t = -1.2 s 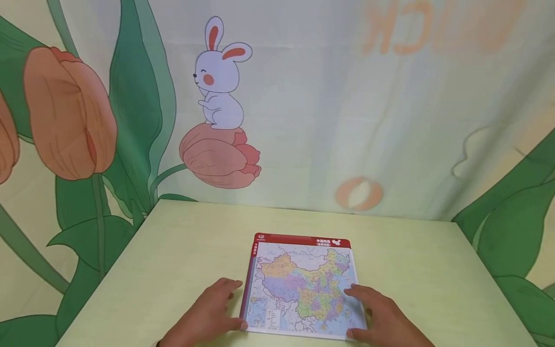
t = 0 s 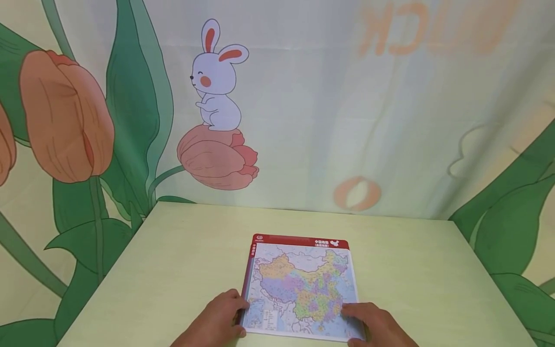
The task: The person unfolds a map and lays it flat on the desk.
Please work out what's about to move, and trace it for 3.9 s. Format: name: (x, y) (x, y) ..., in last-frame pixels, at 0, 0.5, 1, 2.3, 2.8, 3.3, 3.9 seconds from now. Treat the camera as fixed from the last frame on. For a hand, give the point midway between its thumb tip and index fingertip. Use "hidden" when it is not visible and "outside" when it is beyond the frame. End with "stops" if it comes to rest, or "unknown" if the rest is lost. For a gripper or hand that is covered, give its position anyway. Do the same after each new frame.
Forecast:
folding map of China with red border: (302, 286) (299, 285) (297, 285) (292, 285) stops
left hand: (251, 309) (251, 311) (250, 314) (263, 333) unknown
right hand: (339, 314) (338, 316) (339, 313) (346, 292) (348, 281) (341, 283) (291, 310)

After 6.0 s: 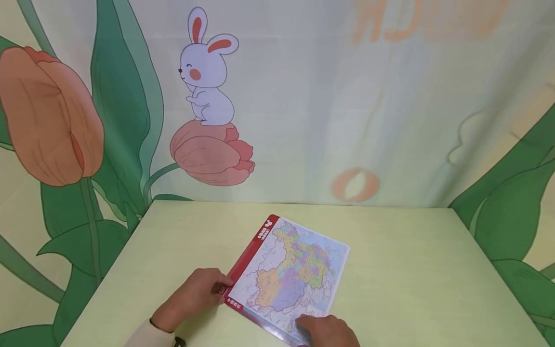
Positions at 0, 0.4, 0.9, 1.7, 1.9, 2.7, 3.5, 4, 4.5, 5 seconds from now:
left hand: (235, 283) (237, 293) (244, 306) (244, 302) (244, 303) (244, 303) (245, 303) (244, 306) (246, 303) (244, 296)

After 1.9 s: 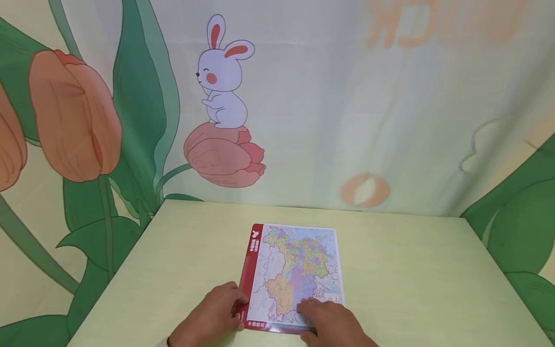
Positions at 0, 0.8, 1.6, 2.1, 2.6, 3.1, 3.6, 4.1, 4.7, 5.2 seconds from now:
folding map of China with red border: (292, 277) (293, 277) (294, 274) (293, 273) (292, 272) (292, 270) (288, 272) (293, 271) (310, 269) (327, 271)
left hand: (250, 303) (251, 303) (251, 304) (250, 306) (253, 304) (251, 297) (239, 294) (226, 293) (201, 291) (198, 289)
right hand: (298, 313) (265, 309) (264, 319) (285, 306) (301, 297) (305, 290) (320, 277) (350, 268) (398, 282) (429, 299)

